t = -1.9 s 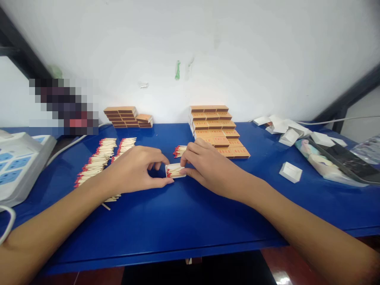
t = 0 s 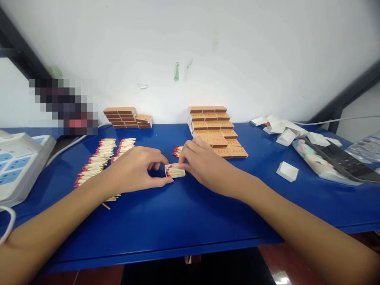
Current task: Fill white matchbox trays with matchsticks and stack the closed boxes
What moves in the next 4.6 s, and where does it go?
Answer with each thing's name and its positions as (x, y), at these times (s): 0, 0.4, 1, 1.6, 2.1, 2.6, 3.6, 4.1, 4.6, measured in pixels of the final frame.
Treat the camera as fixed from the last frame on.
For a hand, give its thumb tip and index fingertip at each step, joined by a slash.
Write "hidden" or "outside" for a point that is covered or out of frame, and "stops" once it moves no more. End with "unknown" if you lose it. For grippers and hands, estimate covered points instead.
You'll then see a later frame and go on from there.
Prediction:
right hand: (179, 163)/(183, 168) (183, 166)/(184, 168) (182, 167)/(185, 171) (178, 167)/(182, 172) (182, 158)/(186, 159) (183, 160)/(189, 162) (176, 165)/(180, 167) (185, 152)/(184, 154) (184, 155)/(187, 157)

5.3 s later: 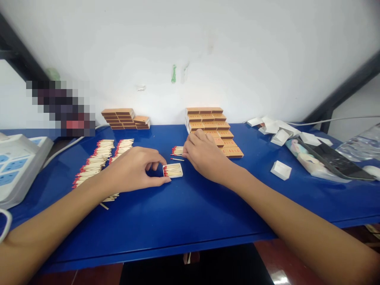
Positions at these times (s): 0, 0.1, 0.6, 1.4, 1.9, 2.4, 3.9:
orange matchbox sleeve: (217, 142) (217, 142) (217, 142) (217, 142) (217, 142) (217, 142) (203, 147)
right hand: (187, 151)/(188, 154) (185, 150)/(185, 154) (186, 149)/(183, 155) (180, 155)/(185, 156) (178, 165)/(181, 166) (177, 166)/(181, 171) (189, 159)/(186, 149)

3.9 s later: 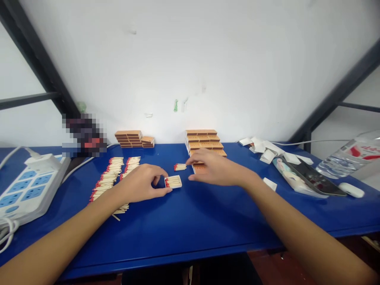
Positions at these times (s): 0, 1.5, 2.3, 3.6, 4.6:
white matchbox tray: (173, 182) (170, 170) hidden hidden hidden
white matchbox tray: (270, 184) (270, 184) (270, 184) (263, 186) (176, 191)
orange matchbox sleeve: (201, 167) (181, 167) (189, 167) (221, 160) (221, 160)
left hand: (171, 189)/(167, 182) (168, 178)/(167, 168) (173, 195)/(168, 171) (169, 176)/(165, 174) (172, 196)/(169, 187)
right hand: (190, 176)/(188, 167) (182, 176)/(181, 164) (193, 175)/(190, 163) (257, 188)/(262, 186) (180, 168)/(186, 169)

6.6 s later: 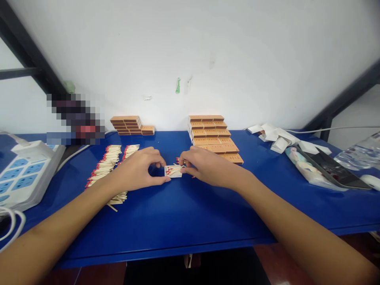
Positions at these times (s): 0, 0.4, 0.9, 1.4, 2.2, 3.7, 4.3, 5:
white matchbox tray: (173, 171) (174, 172) (174, 175) (173, 176) (175, 172) (176, 179) stops
small bunch of red-tipped matchsticks: (175, 170) (174, 172) hidden hidden (176, 172) (176, 179) stops
left hand: (170, 178)/(164, 171) (171, 179)/(164, 171) (171, 183)/(164, 175) (173, 181)/(166, 176) (171, 181)/(166, 171) (172, 189)/(168, 178) stops
right hand: (183, 170)/(182, 169) (179, 169)/(176, 170) (174, 177)/(171, 181) (172, 182)/(173, 184) (174, 159)/(174, 161) (181, 178)/(182, 180) (175, 186)/(179, 188) (184, 179)/(184, 182)

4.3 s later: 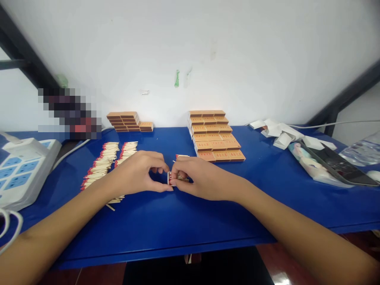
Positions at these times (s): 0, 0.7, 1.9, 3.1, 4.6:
white matchbox tray: (175, 178) (176, 177) (177, 177) (175, 177) (174, 170)
left hand: (172, 188)/(168, 179) (172, 187)/(167, 177) (172, 187)/(167, 177) (171, 187)/(165, 178) (172, 179)/(165, 172)
right hand: (174, 184)/(178, 186) (183, 177)/(183, 180) (181, 174)/(186, 179) (184, 164)/(189, 166) (184, 152)/(185, 157)

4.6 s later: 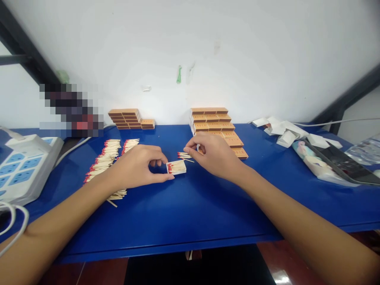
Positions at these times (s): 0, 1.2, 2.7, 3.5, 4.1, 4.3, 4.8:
few red-tipped matchsticks: (185, 155) (177, 168) stops
right hand: (186, 150)/(187, 154) (177, 168)/(179, 171) (181, 168)/(171, 178) (179, 162)/(179, 165) (188, 159)/(192, 162) (180, 164)/(182, 168) (183, 167)/(185, 171)

